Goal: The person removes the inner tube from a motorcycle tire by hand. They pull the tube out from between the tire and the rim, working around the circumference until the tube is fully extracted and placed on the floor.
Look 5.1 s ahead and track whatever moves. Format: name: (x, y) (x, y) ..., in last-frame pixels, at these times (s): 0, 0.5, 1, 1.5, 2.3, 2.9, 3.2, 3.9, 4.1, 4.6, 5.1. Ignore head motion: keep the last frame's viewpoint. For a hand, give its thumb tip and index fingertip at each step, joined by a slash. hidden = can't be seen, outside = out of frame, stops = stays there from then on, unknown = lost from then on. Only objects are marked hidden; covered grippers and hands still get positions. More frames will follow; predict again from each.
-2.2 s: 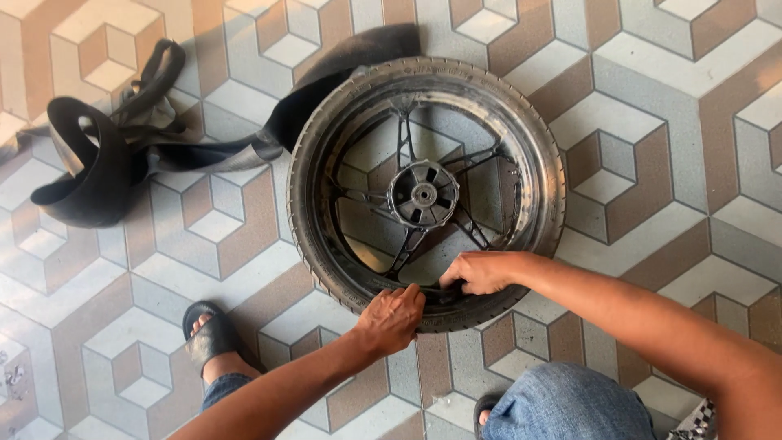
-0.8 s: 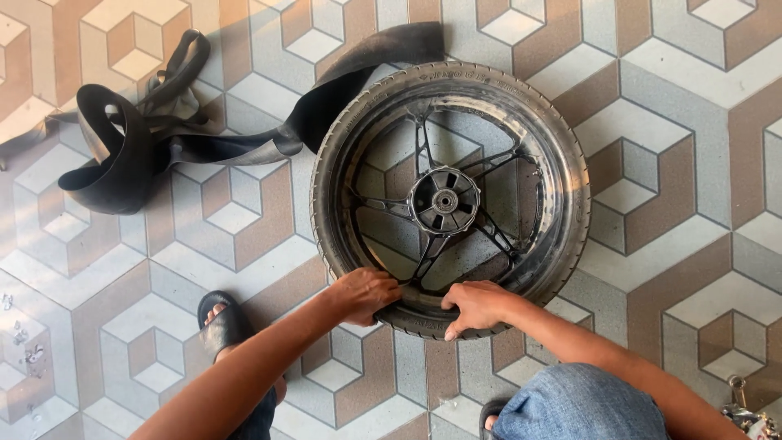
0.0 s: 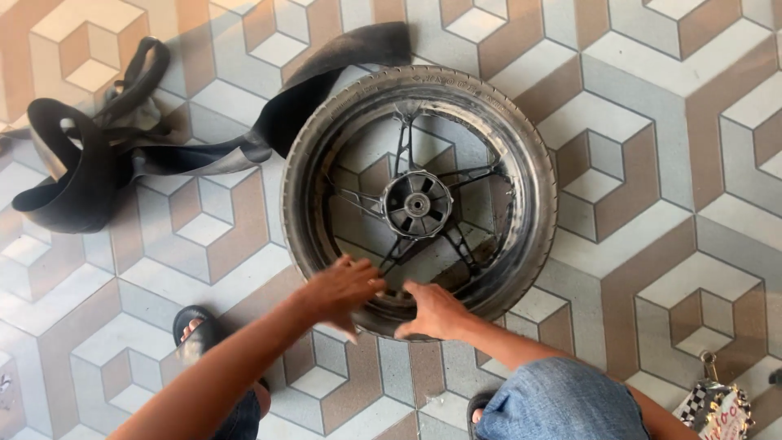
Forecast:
motorcycle wheel with tire: (418, 204) (426, 198) (423, 201) (433, 203) (447, 207) (438, 186) (443, 177) (444, 182) (452, 182) (454, 180) (458, 179)
left hand: (354, 334)/(383, 287) (450, 341)/(466, 282) (459, 337)/(472, 305) (453, 345)/(471, 286) (461, 342)/(474, 321) (505, 305)/(504, 279) (477, 315)/(492, 262) (496, 303)/(495, 280) (501, 319)/(508, 271) (497, 314)/(501, 283) (497, 307)/(499, 287)
right hand: (400, 332)/(403, 298) (508, 313)/(493, 273) (514, 311)/(503, 281) (525, 311)/(511, 282) (530, 325)/(515, 288) (534, 265)/(520, 242) (560, 255)/(535, 231) (526, 292)/(506, 260) (547, 263)/(532, 247) (546, 289)/(522, 254) (530, 270)/(526, 263)

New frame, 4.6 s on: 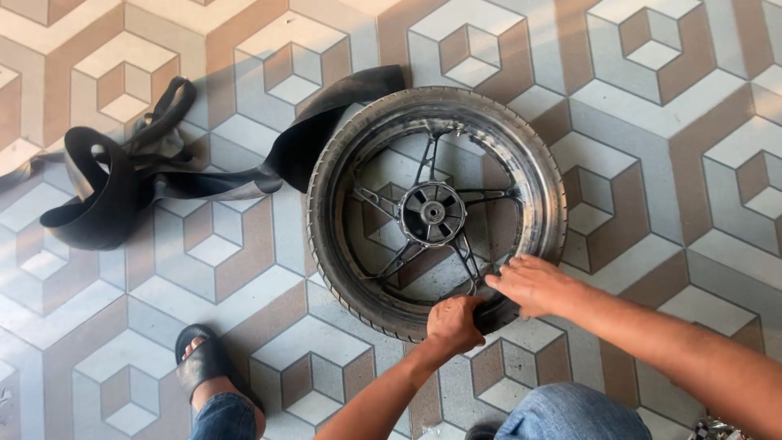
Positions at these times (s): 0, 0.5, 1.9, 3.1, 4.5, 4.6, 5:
motorcycle wheel with tire: (434, 213) (438, 212) (443, 223) (455, 181) (445, 181) (446, 180) (454, 178)
left hand: (479, 341)/(482, 311) (479, 334)/(480, 314) (475, 331)/(467, 302) (403, 308)/(426, 281) (419, 307)/(432, 285) (419, 309)/(430, 286) (413, 309)/(424, 289)
right hand: (524, 317)/(500, 283) (508, 298)/(504, 291) (504, 332)/(495, 306) (448, 318)/(448, 278) (447, 322)/(459, 279) (446, 323)/(459, 281) (443, 315)/(456, 283)

